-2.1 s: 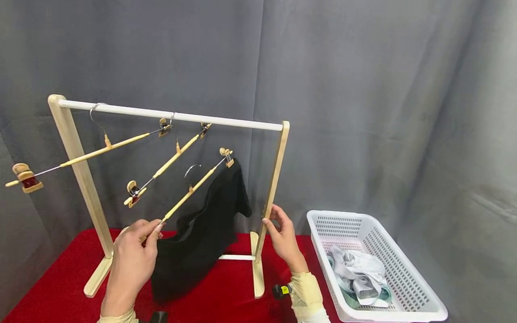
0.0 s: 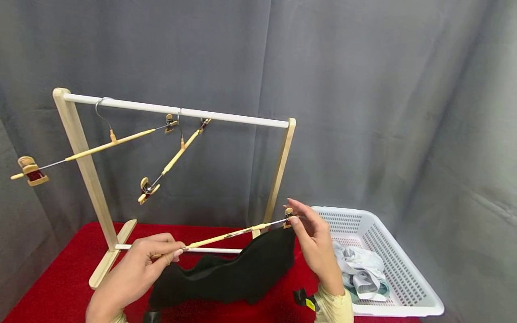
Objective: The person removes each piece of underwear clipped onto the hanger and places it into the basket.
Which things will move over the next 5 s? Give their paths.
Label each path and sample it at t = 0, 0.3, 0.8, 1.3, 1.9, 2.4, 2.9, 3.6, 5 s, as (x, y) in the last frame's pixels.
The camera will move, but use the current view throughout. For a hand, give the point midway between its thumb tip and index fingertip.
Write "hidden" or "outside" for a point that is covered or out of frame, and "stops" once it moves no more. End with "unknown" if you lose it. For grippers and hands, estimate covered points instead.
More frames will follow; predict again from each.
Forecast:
wooden clip hanger: (230, 235) (233, 236) (233, 232) (233, 234) (235, 236) (239, 243) (243, 244) (254, 240) (247, 242)
black underwear: (226, 276) (232, 276) (234, 271) (226, 280) (227, 283) (227, 284) (229, 288) (235, 289) (229, 288)
left hand: (191, 249) (196, 248) (193, 239) (192, 240) (195, 240) (200, 245) (203, 242) (202, 238) (211, 237)
right hand: (290, 207) (287, 212) (287, 210) (287, 213) (288, 221) (276, 239) (276, 240) (288, 238) (280, 239)

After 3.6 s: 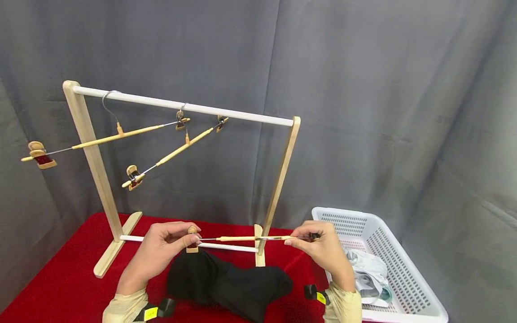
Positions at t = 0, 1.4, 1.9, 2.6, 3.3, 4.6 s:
wooden clip hanger: (254, 238) (246, 240) (237, 238) (231, 229) (229, 227) (215, 212)
black underwear: (228, 285) (222, 285) (222, 285) (222, 285) (212, 284) (228, 254)
left hand: (202, 233) (212, 233) (207, 239) (201, 234) (198, 233) (186, 226)
right hand: (288, 238) (280, 238) (270, 228) (217, 268) (217, 277) (239, 250)

